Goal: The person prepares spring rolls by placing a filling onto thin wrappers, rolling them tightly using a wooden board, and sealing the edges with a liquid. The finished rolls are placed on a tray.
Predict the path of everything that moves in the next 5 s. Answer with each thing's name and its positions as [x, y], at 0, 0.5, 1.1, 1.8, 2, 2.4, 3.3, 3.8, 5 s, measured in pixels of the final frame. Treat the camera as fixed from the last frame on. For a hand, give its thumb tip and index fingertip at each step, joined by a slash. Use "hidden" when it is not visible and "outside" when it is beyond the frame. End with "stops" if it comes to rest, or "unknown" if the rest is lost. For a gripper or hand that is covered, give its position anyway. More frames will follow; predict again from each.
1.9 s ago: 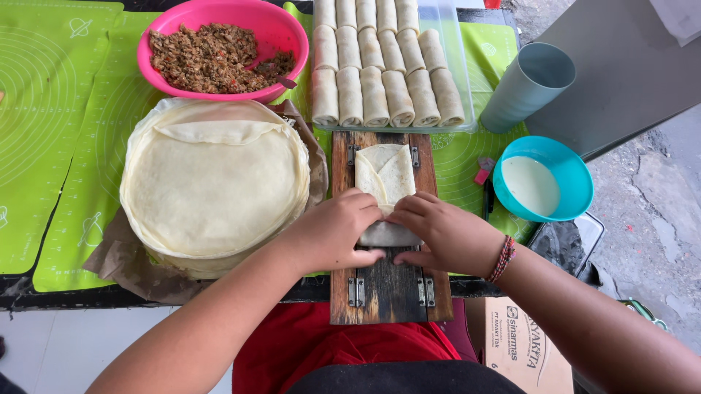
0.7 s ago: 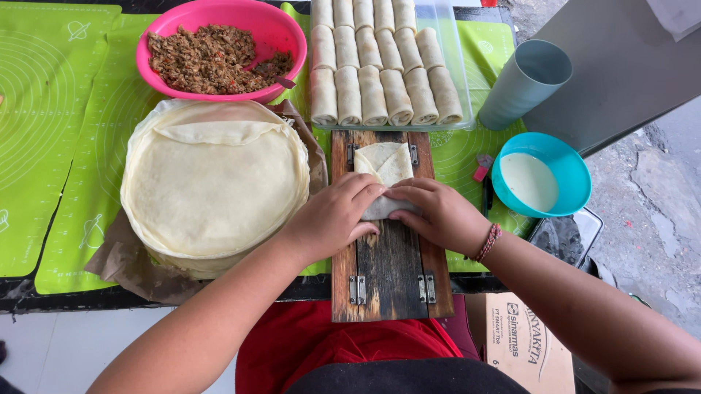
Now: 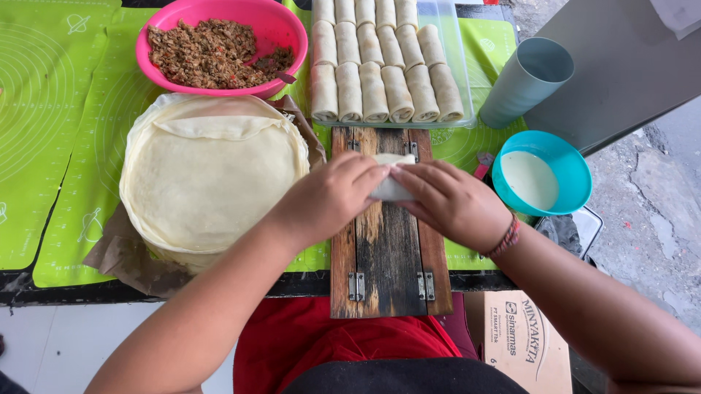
pale spring roll: [391, 178] [388, 233] [389, 223] [393, 216] [392, 216] [391, 218] [388, 222] [390, 217] [378, 200]
left hand: [379, 198]/[386, 175] [383, 282]/[384, 240] [376, 248]/[376, 222] [373, 235]/[375, 211] [373, 236]/[375, 212] [368, 239]/[372, 222] [364, 241]/[366, 230] [369, 229]/[369, 212] [358, 196]/[351, 164]
right hand: [400, 204]/[396, 176] [397, 268]/[393, 242] [396, 249]/[395, 214] [540, 183]/[528, 191] [553, 178]/[527, 204] [585, 162]/[508, 192] [420, 224]/[411, 199] [419, 227]/[420, 190] [384, 217]/[368, 182]

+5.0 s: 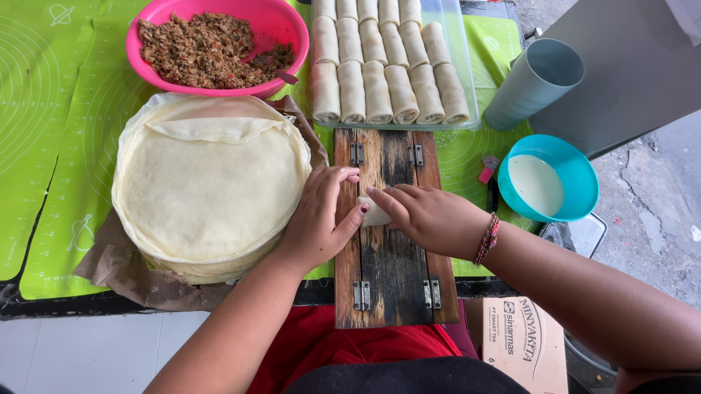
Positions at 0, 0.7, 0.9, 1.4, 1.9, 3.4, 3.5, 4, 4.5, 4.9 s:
pale spring roll: [387, 210] [438, 153] [458, 38] [454, 4] [436, 7] [431, 3] stops
thin spring roll wrapper: [211, 186] [211, 186] [211, 186] [211, 186] [211, 186] [211, 186] [218, 187] [245, 210] [261, 200] [263, 208]
left hand: [365, 205]/[358, 172] [372, 218]/[371, 189] [371, 225]/[372, 194] [371, 221]/[369, 189] [370, 224]/[370, 191] [164, 143]/[186, 105] [157, 141]/[161, 123] [261, 224]/[251, 205] [236, 215]/[224, 191] [238, 196]/[213, 220]
right hand: [390, 224]/[374, 189] [413, 145]/[403, 145] [438, 32]/[444, 33] [442, 9]/[452, 6] outside [441, 361]/[404, 305] outside/[434, 345] [531, 363]/[489, 325] [531, 369]/[490, 329] [504, 372]/[463, 336]

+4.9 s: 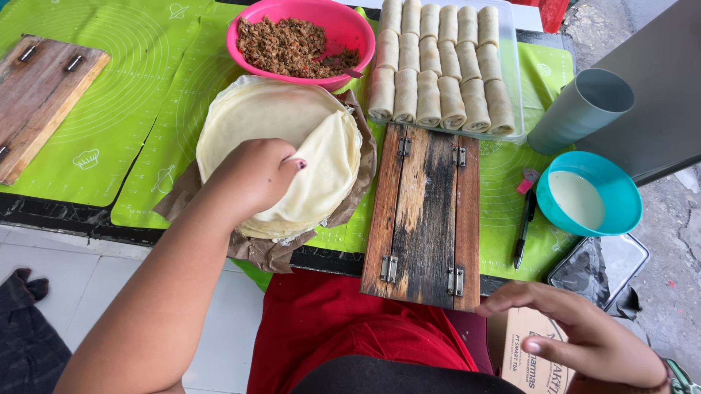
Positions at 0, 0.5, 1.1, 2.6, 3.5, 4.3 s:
thin spring roll wrapper: [318, 175] [423, 153] [462, 194] [481, 221] [426, 204] [426, 204]
left hand: [299, 162]/[275, 178] [436, 105]/[417, 122] [451, 163]/[443, 160] [439, 186]/[438, 187] [387, 289]/[352, 272] [372, 231]/[368, 230]
right hand: [521, 343]/[485, 312] [406, 180]/[427, 145] [482, 151]/[481, 133] [600, 215]/[589, 212] [497, 290]/[498, 285] [358, 83]/[369, 83]

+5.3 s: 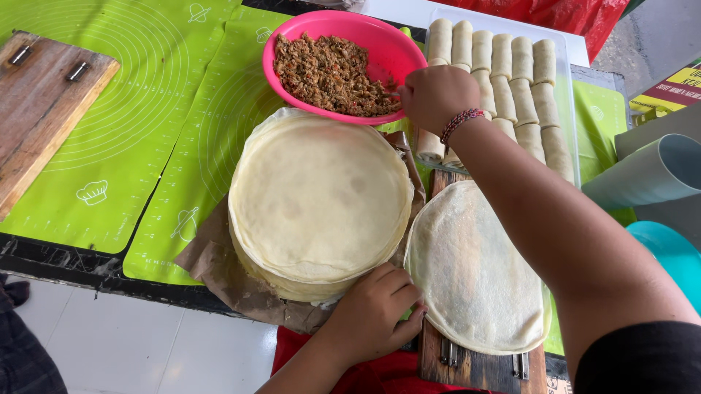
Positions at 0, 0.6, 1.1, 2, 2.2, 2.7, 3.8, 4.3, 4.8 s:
metal spoon: [402, 90] [402, 78] [407, 94] [541, 276] [541, 304] [537, 317] [542, 301] [428, 98] [396, 112]
left hand: [423, 305]/[414, 305] [423, 305]/[417, 304] [423, 306]/[417, 304] [425, 302]/[423, 303] [443, 306]/[443, 309] [448, 301]/[446, 305] [445, 305]/[442, 306] [447, 306]/[442, 309] [429, 372]/[398, 377]
right hand: [405, 84]/[424, 108] [417, 73]/[439, 98] [420, 90]/[440, 116] [562, 291]/[568, 308] [565, 326]/[566, 336] [564, 323]/[584, 344] [573, 301]/[600, 336] [458, 125]/[450, 142] [550, 327]/[558, 323]

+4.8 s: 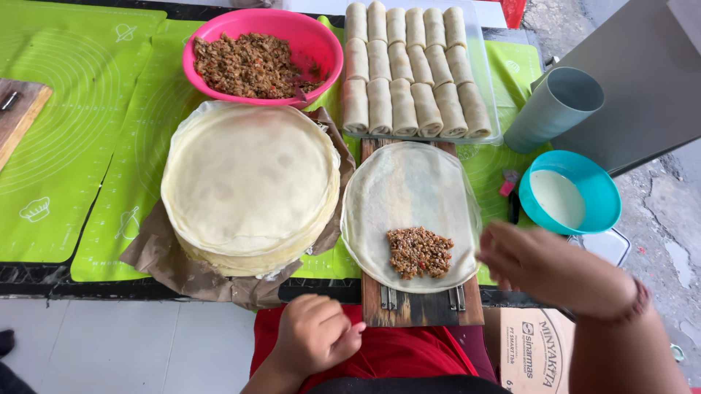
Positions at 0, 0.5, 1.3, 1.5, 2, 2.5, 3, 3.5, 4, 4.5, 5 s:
thin spring roll wrapper: [411, 217] [399, 215] [418, 217] [418, 216] [418, 209] [414, 194] [413, 195] [413, 189] [412, 187] [412, 182] [411, 173]
left hand: [362, 319]/[341, 332] [372, 331]/[362, 310] [379, 309]/[378, 297] [402, 297]/[403, 289] [397, 278]/[400, 286] [391, 211]/[397, 213] [407, 242]/[405, 225] [406, 242]/[413, 205] [403, 223]/[403, 205] [405, 210]/[403, 194] [405, 197]/[406, 180]
right hand: [472, 261]/[481, 258] [477, 345]/[476, 319] [454, 309]/[463, 295] [435, 302]/[439, 283] [439, 283]/[435, 273] [436, 210]/[432, 208] [422, 248]/[420, 226] [424, 227]/[421, 213] [420, 229]/[418, 205] [416, 220]/[415, 191] [419, 205]/[417, 179]

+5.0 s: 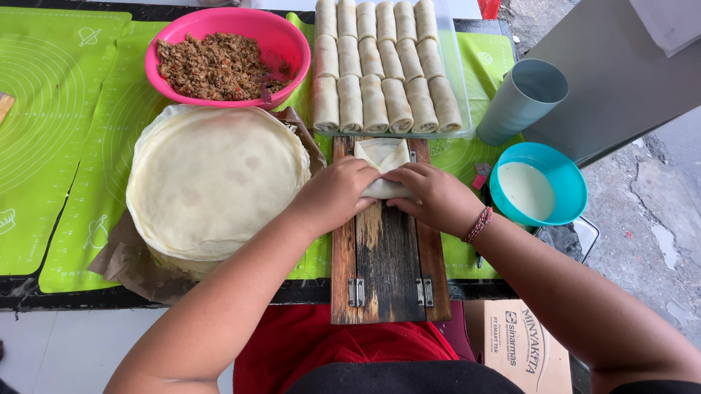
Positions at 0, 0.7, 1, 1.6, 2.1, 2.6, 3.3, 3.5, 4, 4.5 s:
thin spring roll wrapper: [383, 172] [380, 242] [379, 237] [382, 226] [383, 218] [382, 221] [377, 228] [378, 225] [381, 218] [380, 209]
left hand: [377, 196]/[378, 178] [373, 291]/[372, 251] [371, 269]/[369, 246] [364, 251]/[366, 221] [365, 233]/[364, 208] [363, 239]/[363, 214] [358, 245]/[361, 226] [357, 240]/[360, 224] [357, 228]/[359, 210] [365, 222]/[365, 200]
right hand: [391, 203]/[389, 177] [389, 278]/[380, 254] [385, 273]/[378, 248] [387, 248]/[385, 212] [553, 195]/[535, 200] [597, 177]/[551, 192] [380, 227]/[370, 213] [387, 232]/[372, 210] [394, 248]/[391, 203] [376, 229]/[369, 190]

